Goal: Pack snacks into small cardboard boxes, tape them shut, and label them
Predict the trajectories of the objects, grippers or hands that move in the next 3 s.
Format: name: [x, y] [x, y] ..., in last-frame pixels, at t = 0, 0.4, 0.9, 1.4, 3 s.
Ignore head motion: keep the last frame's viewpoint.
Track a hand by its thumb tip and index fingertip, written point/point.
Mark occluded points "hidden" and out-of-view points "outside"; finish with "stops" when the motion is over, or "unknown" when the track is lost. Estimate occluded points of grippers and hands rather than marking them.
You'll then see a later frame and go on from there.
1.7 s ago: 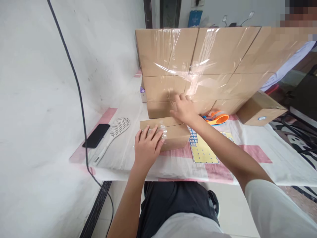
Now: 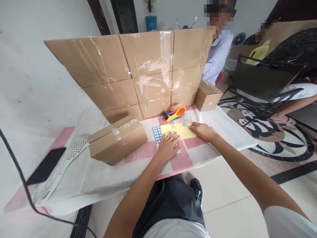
yellow sheet with a few labels: [179, 131] [179, 130] [174, 133] [171, 132] [177, 134]
left hand: [179, 145]/[180, 137] [178, 143]/[179, 136] [174, 138]/[178, 149] [169, 136]/[168, 142] [132, 140]/[124, 124]
right hand: [191, 129]/[191, 131] [193, 126]/[192, 125] [180, 140]/[178, 144] [177, 134]/[174, 132] [141, 137]/[140, 130]

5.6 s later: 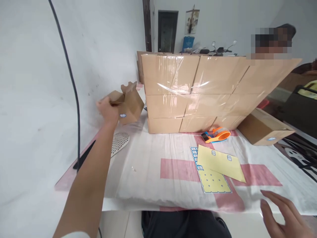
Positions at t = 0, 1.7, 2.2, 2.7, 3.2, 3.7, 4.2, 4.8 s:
small cardboard box with notched flaps: hidden hidden [170, 164] [180, 169] [181, 158] [188, 162] [191, 171] [191, 171]
purple tissue pack: hidden [132, 136] [175, 166] [176, 165] [176, 156] hidden hidden hidden
orange and blue tape dispenser: [216, 135] [216, 135] [216, 135] [216, 135] [216, 135] [216, 135] [217, 139] [250, 143]

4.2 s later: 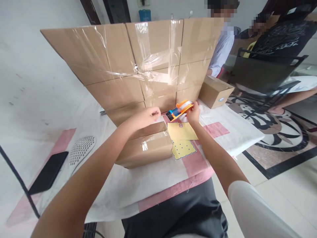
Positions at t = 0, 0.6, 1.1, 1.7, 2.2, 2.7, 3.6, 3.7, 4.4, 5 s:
orange and blue tape dispenser: [180, 111] [195, 105] [196, 111] [197, 113] [192, 132] [196, 127] [212, 138] [212, 128] [187, 109] [187, 109]
strip of clear tape: hidden hidden hidden hidden hidden hidden hidden hidden [189, 144] [140, 139]
left hand: [160, 117]/[159, 120] [185, 116]/[184, 118] [187, 121]/[182, 118] [192, 130]/[191, 129] [190, 135]/[192, 136] [195, 141]/[192, 140] [218, 141]/[210, 145] [216, 144]/[205, 148] [191, 148]/[184, 151] [136, 145]/[128, 130]
right hand: [189, 107]/[189, 102] [208, 101]/[206, 88] [209, 106]/[206, 104] [212, 110]/[209, 116] [201, 123]/[198, 123] [205, 123]/[203, 125] [203, 146]/[210, 151] [205, 142]/[212, 147] [193, 136]/[190, 140] [135, 133]/[141, 138]

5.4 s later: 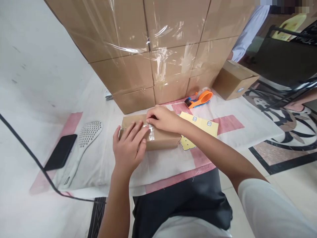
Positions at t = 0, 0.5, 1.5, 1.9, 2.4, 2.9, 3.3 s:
small cardboard box with notched flaps: [150, 133] [151, 130] [232, 135] [273, 131] [257, 99] [238, 85] [224, 89]
yellow sheet with a few labels: [201, 125] [201, 125] [201, 125] [208, 126] [193, 135] [184, 137] [176, 136]
yellow sheet with rows of blue labels: [187, 142] [187, 142] [187, 142] [188, 135] [177, 134] [176, 125] [175, 122]
strip of clear tape: [150, 131] [151, 127] [239, 126] hidden hidden hidden hidden
left hand: [141, 139]/[148, 127] [146, 139]/[152, 128] [200, 134]/[204, 115] [200, 136]/[202, 126] [182, 142]/[183, 134] [176, 145]/[175, 139] [157, 144]/[157, 145]
right hand: [149, 120]/[149, 125] [158, 128]/[153, 116] [242, 155]/[268, 139] [278, 147]/[316, 139] [262, 109]/[303, 96] [230, 102]/[255, 90] [192, 142]/[188, 134]

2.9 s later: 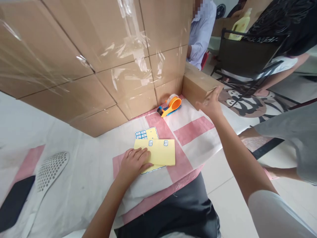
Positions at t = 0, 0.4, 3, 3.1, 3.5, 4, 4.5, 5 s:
yellow sheet with a few labels: [156, 152] [145, 154] hidden hidden hidden [160, 153] [154, 157] [152, 156]
white and red snack pouch: hidden hidden [57, 118] [53, 120] [29, 125] outside [50, 161] [83, 164]
left hand: [150, 162]/[149, 154] [128, 167]/[129, 167] [55, 127]/[45, 128] unknown
right hand: [196, 105]/[215, 91] [164, 156]/[160, 147] unknown

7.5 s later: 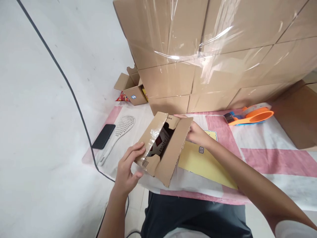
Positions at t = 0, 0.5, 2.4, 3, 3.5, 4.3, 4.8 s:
small cardboard box with notched flaps: [163, 145] [161, 141] [155, 143] stops
orange and blue tape dispenser: [249, 116] [249, 116] hidden [186, 155] [190, 154] [191, 150] [188, 156]
left hand: [142, 175]/[145, 150] [153, 157]/[151, 142] [161, 149]/[152, 140] [168, 164]/[171, 151] [179, 169]/[178, 173] [180, 178]/[172, 175] [175, 178]/[165, 174]
right hand: [177, 131]/[173, 114] [171, 124]/[174, 121] unknown

